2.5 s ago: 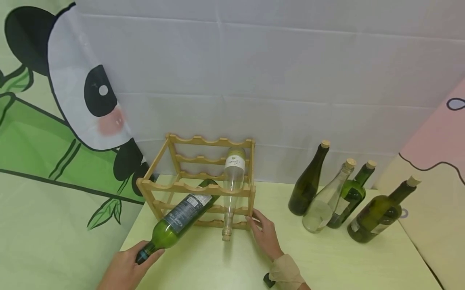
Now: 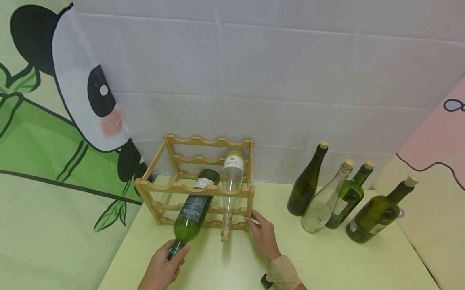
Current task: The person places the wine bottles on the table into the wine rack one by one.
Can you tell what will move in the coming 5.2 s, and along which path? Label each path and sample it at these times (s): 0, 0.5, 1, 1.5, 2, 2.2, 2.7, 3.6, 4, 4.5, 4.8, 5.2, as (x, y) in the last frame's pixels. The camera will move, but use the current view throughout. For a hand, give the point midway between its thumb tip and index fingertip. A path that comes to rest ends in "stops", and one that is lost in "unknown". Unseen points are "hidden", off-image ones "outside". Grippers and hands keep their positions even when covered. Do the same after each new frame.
green wine bottle with dark blue label: (194, 209) (197, 203) (200, 195) (203, 188) (203, 184) stops
left hand: (182, 247) (187, 240) (193, 230) (195, 221) (196, 214) (196, 212) (198, 211) (197, 219) (197, 217) stops
right hand: (239, 212) (239, 212) (239, 212) (239, 212) (240, 212) (239, 212) (239, 212) (240, 212) (239, 212) (239, 212) (239, 213) (249, 217)

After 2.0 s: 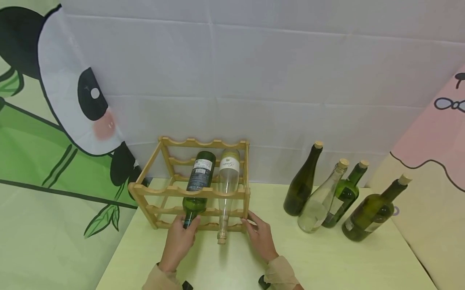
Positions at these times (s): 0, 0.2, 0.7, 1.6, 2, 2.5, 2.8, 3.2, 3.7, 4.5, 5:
left hand: (191, 216) (192, 214) (194, 213) (193, 222) (193, 220) (195, 219) (195, 218) (195, 219) (179, 218) (176, 222) (194, 226)
right hand: (236, 214) (235, 214) (236, 214) (236, 214) (236, 214) (236, 214) (235, 214) (245, 218) (301, 220) (309, 213) (307, 211)

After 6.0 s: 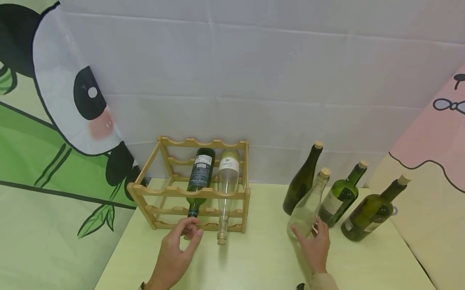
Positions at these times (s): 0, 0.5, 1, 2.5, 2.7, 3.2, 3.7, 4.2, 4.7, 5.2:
clear wine bottle with white and gold label: (307, 207) (295, 211) (287, 216) (244, 233) (243, 233) (240, 233) (241, 233) (235, 231) (223, 235) (204, 237)
left hand: (195, 226) (195, 226) (194, 224) (223, 238) (222, 237) (218, 237) (213, 243) (202, 244) (184, 251) (162, 258)
right hand: (296, 219) (284, 222) (281, 222) (269, 229) (268, 229) (265, 229) (262, 231) (267, 223) (263, 224) (255, 226)

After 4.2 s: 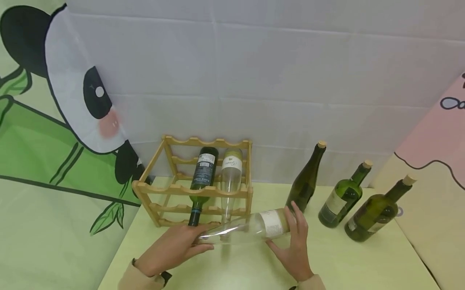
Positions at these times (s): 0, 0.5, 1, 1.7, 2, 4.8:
clear wine bottle with white and gold label: (238, 230) (226, 233) (207, 236) (179, 239) (175, 239) hidden
left hand: (205, 242) (187, 249) (166, 255) (138, 261) (132, 262) unknown
right hand: (269, 222) (265, 223) (257, 224) (240, 215) stops

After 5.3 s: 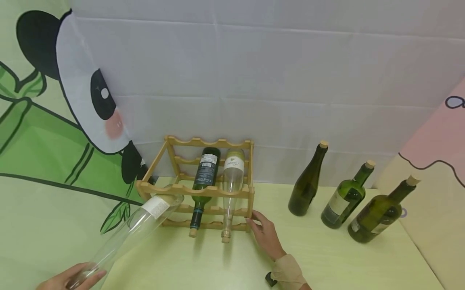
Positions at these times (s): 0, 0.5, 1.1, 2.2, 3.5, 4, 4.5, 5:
clear wine bottle with white and gold label: hidden (141, 227) (151, 222) (164, 207) (170, 195) (172, 190) (174, 187) (174, 185)

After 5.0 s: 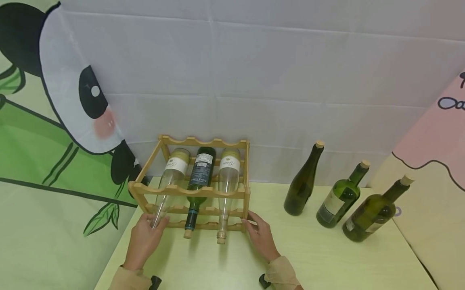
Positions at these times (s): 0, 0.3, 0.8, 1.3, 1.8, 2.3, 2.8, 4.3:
left hand: (157, 216) (160, 219) (160, 221) (163, 215) (163, 216) (159, 212) (156, 210) (224, 215)
right hand: (236, 214) (236, 214) (236, 214) (236, 214) (236, 214) (237, 217) (248, 220) (363, 213)

